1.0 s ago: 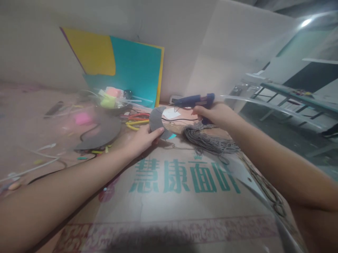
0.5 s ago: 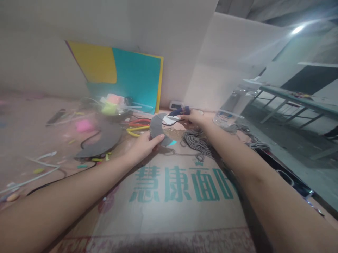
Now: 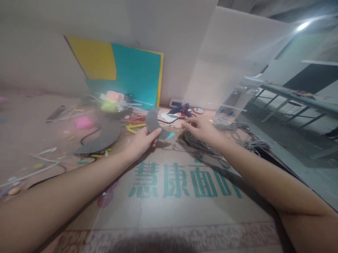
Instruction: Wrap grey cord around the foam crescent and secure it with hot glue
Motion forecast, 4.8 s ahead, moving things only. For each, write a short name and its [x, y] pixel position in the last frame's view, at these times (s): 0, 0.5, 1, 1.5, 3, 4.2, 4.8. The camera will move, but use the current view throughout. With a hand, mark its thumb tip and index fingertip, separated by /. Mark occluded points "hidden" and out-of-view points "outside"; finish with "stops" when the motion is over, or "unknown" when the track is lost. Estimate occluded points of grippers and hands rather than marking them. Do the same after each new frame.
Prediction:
grey cord-wrapped foam crescent: [153, 123] [152, 124] [151, 123] [150, 125] [160, 128] [168, 128] [169, 130]
left hand: [162, 130]/[155, 140] [163, 133]/[159, 140] [162, 132]/[159, 140] [164, 135]/[160, 142] [164, 141]/[158, 145] [169, 146]/[170, 132] [170, 147]/[170, 134]
right hand: [182, 124]/[183, 129] [172, 145]/[169, 145] [172, 149]/[170, 143] [173, 144]/[173, 145] [179, 138]/[176, 139] [175, 139]/[177, 144] [176, 142]/[176, 146]

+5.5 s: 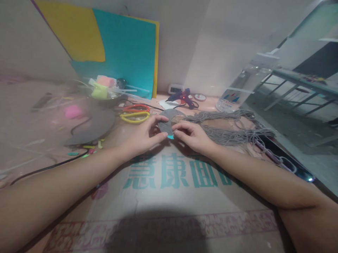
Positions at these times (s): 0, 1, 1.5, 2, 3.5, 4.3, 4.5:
left hand: [167, 134]/[167, 122] [159, 119]/[159, 126] [161, 125]/[158, 125] [168, 132]/[162, 135] [165, 129]/[164, 114] [164, 130]/[163, 121] [163, 128]/[163, 120]

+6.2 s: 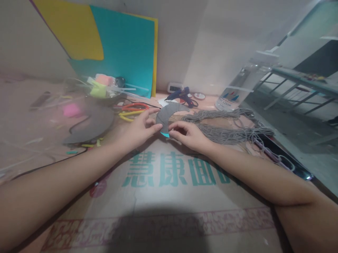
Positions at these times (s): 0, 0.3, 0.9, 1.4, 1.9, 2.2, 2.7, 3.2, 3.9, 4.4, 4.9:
right hand: [170, 133]/[168, 133] [171, 132]/[169, 133] [175, 125]/[173, 123] [168, 133]/[168, 131] [169, 132]/[169, 132] [169, 132]/[168, 131] [169, 132]/[170, 134] stops

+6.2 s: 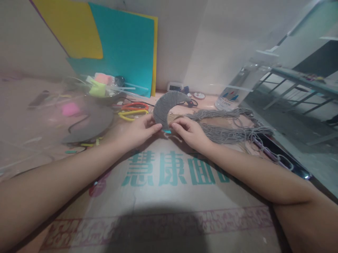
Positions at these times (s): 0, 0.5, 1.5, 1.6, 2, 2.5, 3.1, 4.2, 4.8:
grey cord-wrapped foam crescent: [162, 106] [159, 103] [153, 111] [153, 110] [153, 110] [148, 108] [151, 110] stops
blue hot glue gun: [184, 91] [184, 91] [184, 91] [184, 91] [184, 91] [184, 91] [178, 90] [182, 105] [179, 119]
left hand: [164, 126]/[167, 121] [163, 126]/[164, 121] [162, 124]/[157, 131] [162, 122]/[156, 131] [162, 123]/[158, 128] [159, 118]/[158, 125] [162, 121]/[159, 126] [160, 120]/[158, 131] [161, 123]/[157, 133]
right hand: [172, 125]/[170, 129] [169, 131]/[171, 131] [165, 140]/[166, 138] [166, 140]/[166, 134] [193, 107]/[190, 106] [200, 104]/[198, 101] [183, 105]/[185, 103] [171, 123]/[177, 122] [171, 130]/[175, 128]

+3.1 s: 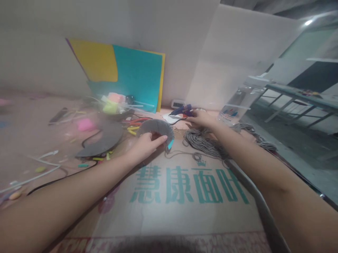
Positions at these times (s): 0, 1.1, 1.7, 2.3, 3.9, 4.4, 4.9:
blue hot glue gun: [183, 110] [188, 129] [186, 138] [186, 138] [194, 146] [191, 147] [190, 147]
left hand: [168, 136]/[165, 141] [166, 136]/[164, 146] [167, 139]/[163, 148] [168, 143]/[164, 151] [164, 132]/[160, 139] stops
right hand: [186, 120]/[188, 118] [176, 139]/[182, 138] [177, 146]/[180, 143] [178, 143]/[180, 142] [188, 151]/[193, 155] [185, 152]/[194, 156] [184, 151]/[194, 154]

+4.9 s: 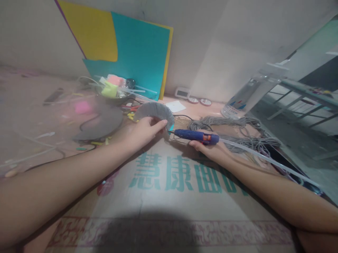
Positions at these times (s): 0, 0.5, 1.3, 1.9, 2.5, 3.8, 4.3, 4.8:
grey cord-wrapped foam crescent: [157, 110] [157, 110] [157, 111] [156, 111] [156, 111] [157, 111] [161, 115] [169, 116]
blue hot glue gun: [196, 136] [196, 136] [197, 135] [197, 134] [198, 132] [199, 130] [217, 107] [188, 96]
left hand: [168, 121]/[163, 130] [168, 121]/[163, 130] [167, 121]/[163, 130] [167, 121]/[163, 129] [167, 121]/[163, 130] [167, 121]/[164, 129] [170, 126]/[166, 132] [172, 132]/[167, 134]
right hand: [188, 141]/[197, 144] [188, 141]/[197, 143] [188, 140]/[194, 142] [189, 139]/[191, 139] [191, 137]/[191, 137] [192, 133]/[196, 138] [209, 112]/[202, 118] [186, 104]/[189, 105]

